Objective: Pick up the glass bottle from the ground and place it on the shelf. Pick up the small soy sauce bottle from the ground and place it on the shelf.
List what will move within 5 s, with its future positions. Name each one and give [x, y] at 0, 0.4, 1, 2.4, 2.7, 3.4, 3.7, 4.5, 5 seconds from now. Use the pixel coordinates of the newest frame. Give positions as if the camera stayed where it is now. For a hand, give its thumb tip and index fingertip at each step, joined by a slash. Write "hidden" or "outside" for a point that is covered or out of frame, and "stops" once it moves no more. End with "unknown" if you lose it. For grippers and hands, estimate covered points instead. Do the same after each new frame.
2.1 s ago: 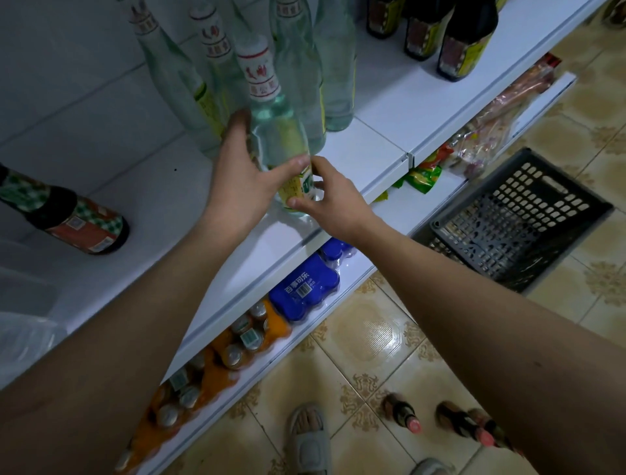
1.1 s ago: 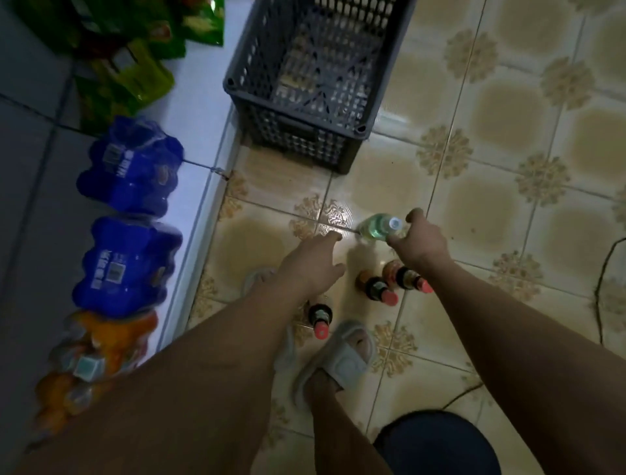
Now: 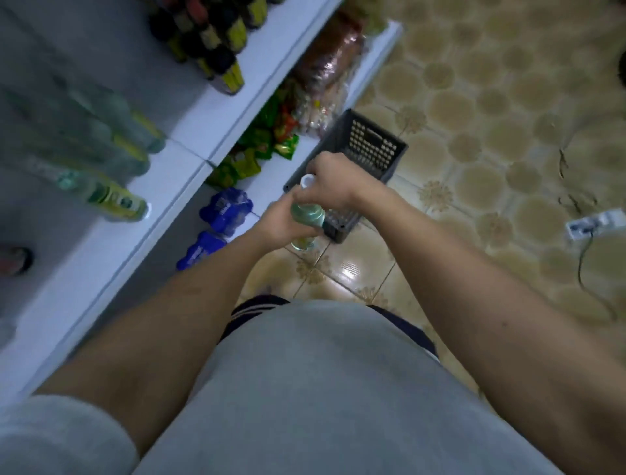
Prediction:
clear glass bottle with yellow label: [307, 215] [246, 229] [150, 238] [117, 142] [118, 150] stops
small red-capped soy sauce bottle: [352, 316] [352, 316] [352, 316] [352, 316] [352, 316] [352, 316] [352, 316] [351, 321] [312, 370]
small red-capped soy sauce bottle: [336, 316] [336, 316] [336, 316] [336, 316] [336, 316] [336, 316] [336, 316] [329, 318] [290, 324]
left hand: [321, 233]/[310, 203] [267, 241]/[231, 215] [139, 258]/[84, 226] [135, 145]/[109, 148] [152, 161]/[129, 166] [276, 355]/[269, 360] [334, 341]/[329, 344] [347, 313]/[344, 322] [294, 366]/[307, 373]
right hand: [293, 200]/[315, 194] [274, 275]/[255, 220] [143, 291]/[140, 247] [146, 164]/[138, 148] [174, 164]/[187, 154] [297, 311]/[299, 303] [322, 304]/[317, 301] [337, 319]/[329, 323] [284, 339]/[277, 334]

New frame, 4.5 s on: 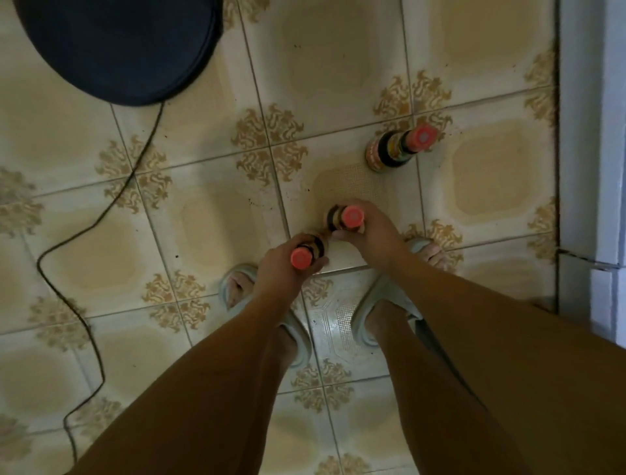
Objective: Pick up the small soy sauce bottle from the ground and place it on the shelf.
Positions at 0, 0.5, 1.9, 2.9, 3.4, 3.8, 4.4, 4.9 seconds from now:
small red-capped soy sauce bottle: [307, 252] [367, 54] hidden hidden hidden hidden hidden hidden
left hand: [327, 262]/[316, 240] outside unknown

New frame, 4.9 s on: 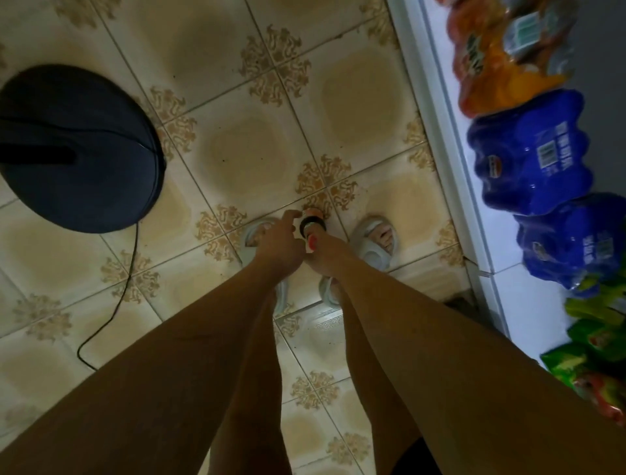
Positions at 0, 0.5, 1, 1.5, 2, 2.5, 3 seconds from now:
small red-capped soy sauce bottle: [312, 226] [309, 221] [307, 159] outside hidden hidden hidden
left hand: [295, 240]/[297, 212] [271, 222]/[276, 199] [311, 202]/[299, 141] [387, 78]/[395, 13] unknown
right hand: [304, 252]/[309, 229] [309, 226]/[307, 230] [309, 149]/[322, 149] outside unknown

